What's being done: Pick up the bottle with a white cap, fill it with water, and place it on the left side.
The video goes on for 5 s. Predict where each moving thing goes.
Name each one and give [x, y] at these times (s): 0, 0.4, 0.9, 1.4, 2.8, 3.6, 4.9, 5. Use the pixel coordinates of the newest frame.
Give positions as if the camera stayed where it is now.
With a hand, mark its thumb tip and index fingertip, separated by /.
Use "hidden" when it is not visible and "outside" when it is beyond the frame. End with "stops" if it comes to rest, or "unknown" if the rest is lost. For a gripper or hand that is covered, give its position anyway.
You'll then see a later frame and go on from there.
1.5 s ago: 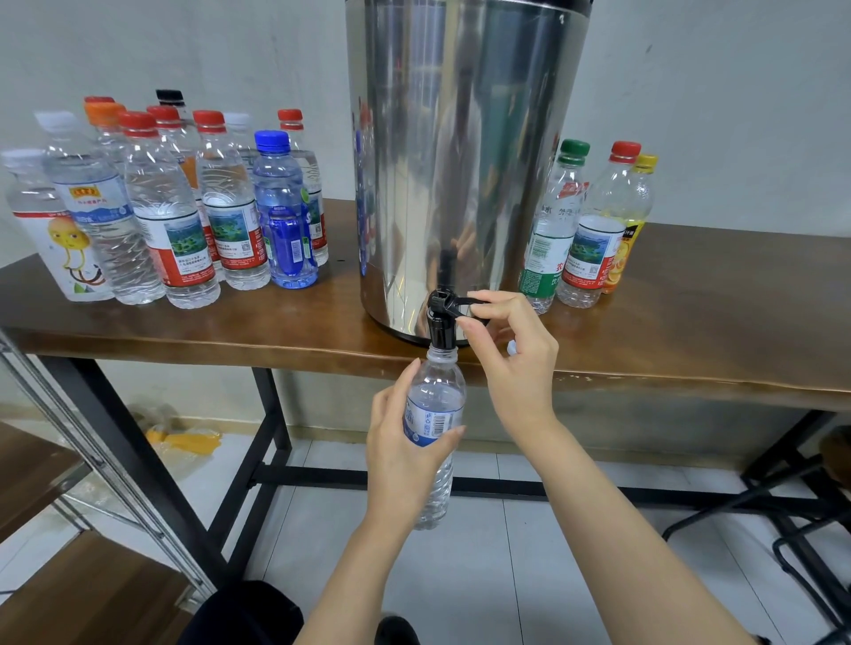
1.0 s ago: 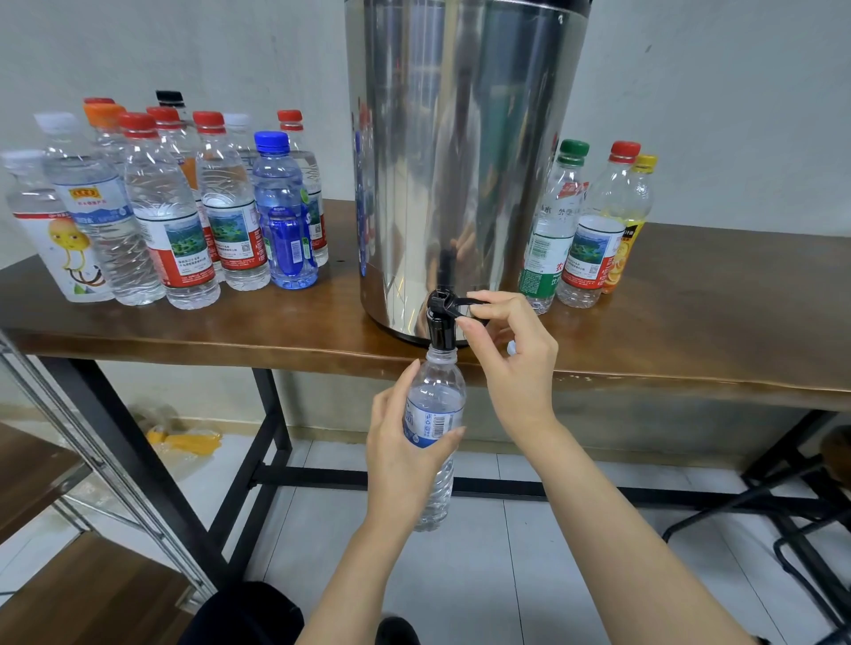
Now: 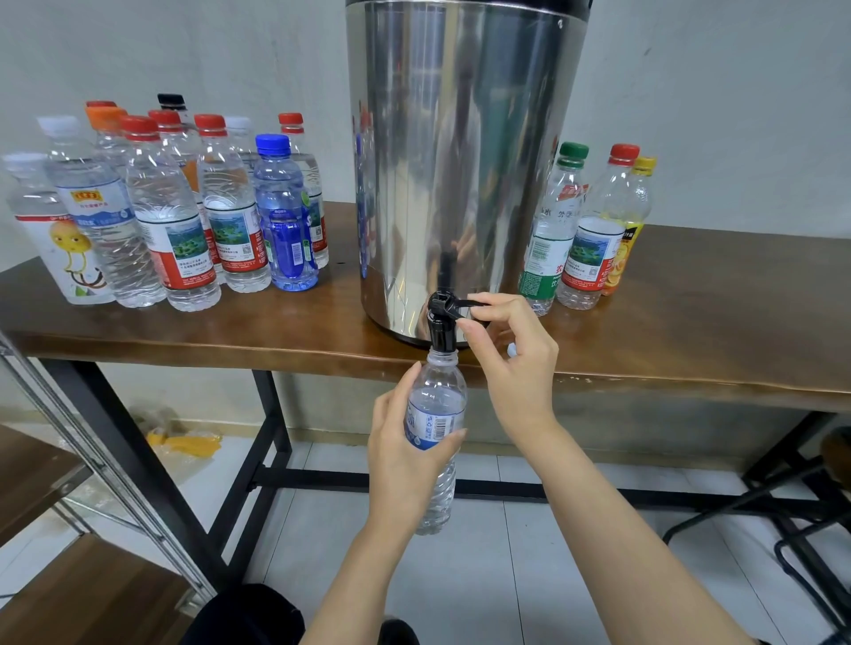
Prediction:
black dispenser tap lever: [465, 310] [466, 309] [466, 309] [466, 309] [467, 308] [466, 309] [436, 277] [436, 279]
right hand: [467, 317]/[469, 317] [466, 318]/[469, 319] [466, 318]/[470, 319] [465, 318]/[469, 318] [465, 318]/[469, 317] [465, 319]/[469, 318] [450, 266]/[444, 250] [487, 264]/[487, 249]

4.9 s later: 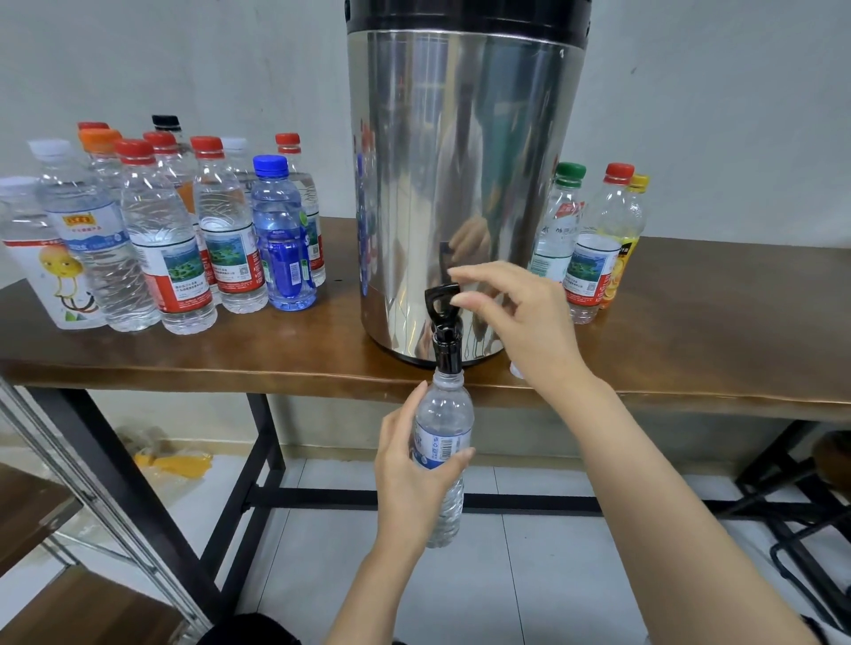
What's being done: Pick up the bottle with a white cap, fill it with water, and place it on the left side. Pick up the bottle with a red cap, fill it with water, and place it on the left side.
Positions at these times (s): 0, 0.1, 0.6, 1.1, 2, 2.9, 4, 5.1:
clear bottle with blue and white label: [441, 453] [443, 454] [443, 468] [398, 477] [329, 484] [165, 341] [91, 253] [100, 260]
white bottle cap: [516, 371] [516, 371] [521, 367] [478, 303] [339, 379] [137, 236] [55, 164] [55, 162]
left hand: [472, 455]/[430, 386] [472, 454]/[431, 385] [470, 468]/[429, 397] [432, 474]/[387, 398] [381, 474]/[331, 399] [221, 335]/[126, 260] [167, 336]/[84, 257] [542, 307]/[553, 279]
right hand: [457, 289]/[449, 273] [493, 286]/[491, 271] [502, 370]/[514, 355] [477, 312]/[462, 282] [302, 395]/[350, 376] [241, 290]/[245, 265] [249, 326]/[257, 308] [575, 328]/[580, 295]

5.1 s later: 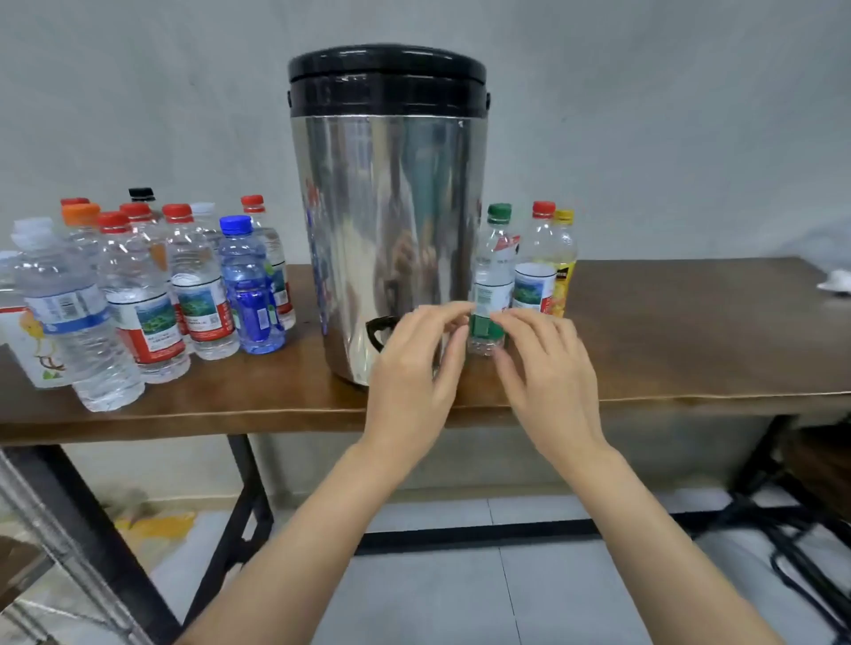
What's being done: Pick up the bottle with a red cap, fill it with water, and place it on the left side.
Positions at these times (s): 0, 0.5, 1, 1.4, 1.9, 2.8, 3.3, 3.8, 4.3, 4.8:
clear bottle with red and white label: [536, 273] [536, 273] [536, 273] [545, 277] [493, 371] [424, 480] [410, 504] [405, 477] [399, 473] [402, 480]
red bottle cap: [544, 209] [544, 209] [544, 209] [561, 207] [498, 268] [438, 400] [454, 385] [472, 382] [459, 382] [459, 382]
left hand: [459, 329]/[466, 304] [521, 360]/[518, 339] [517, 366]/[517, 353] [527, 359]/[523, 343] [528, 381]/[468, 319] [461, 481]/[421, 432] [438, 493]/[403, 451] [433, 460]/[390, 419] [423, 465]/[384, 408] [431, 466]/[387, 408]
right hand: [500, 345]/[501, 316] [550, 306]/[568, 265] [517, 255]/[563, 219] [529, 259]/[572, 221] [478, 354]/[486, 295] [421, 402]/[427, 388] [450, 395]/[444, 372] [464, 391]/[469, 370] [418, 317]/[414, 303] [387, 330]/[389, 325]

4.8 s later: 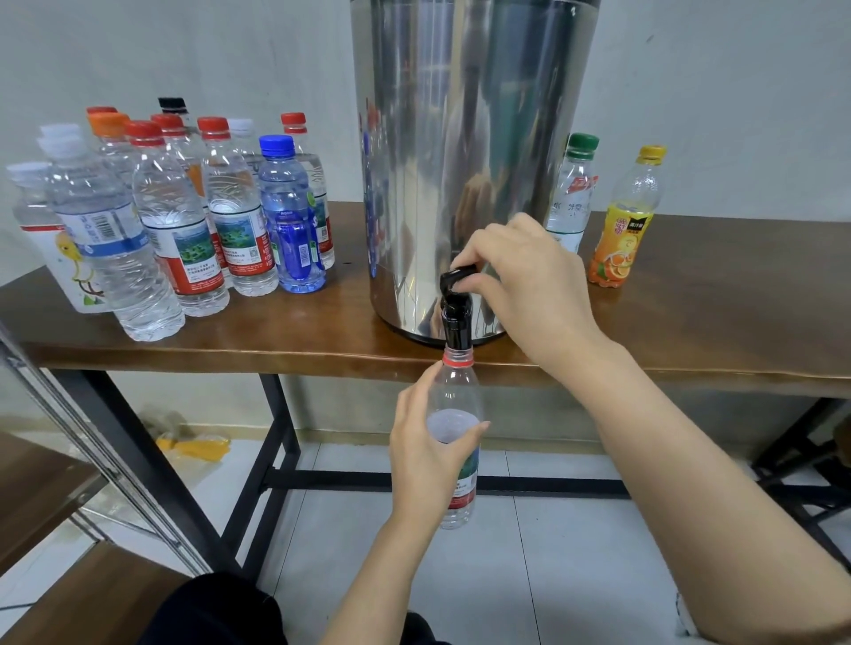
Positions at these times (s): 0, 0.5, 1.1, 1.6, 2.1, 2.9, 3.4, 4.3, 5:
black dispenser tap lever: [460, 279] [481, 325] [485, 306] stops
right hand: [456, 274]/[459, 269] [448, 335]/[486, 323] [489, 312]/[488, 309] [492, 316]/[489, 309] [491, 316]/[489, 309] [490, 315]/[490, 305] stops

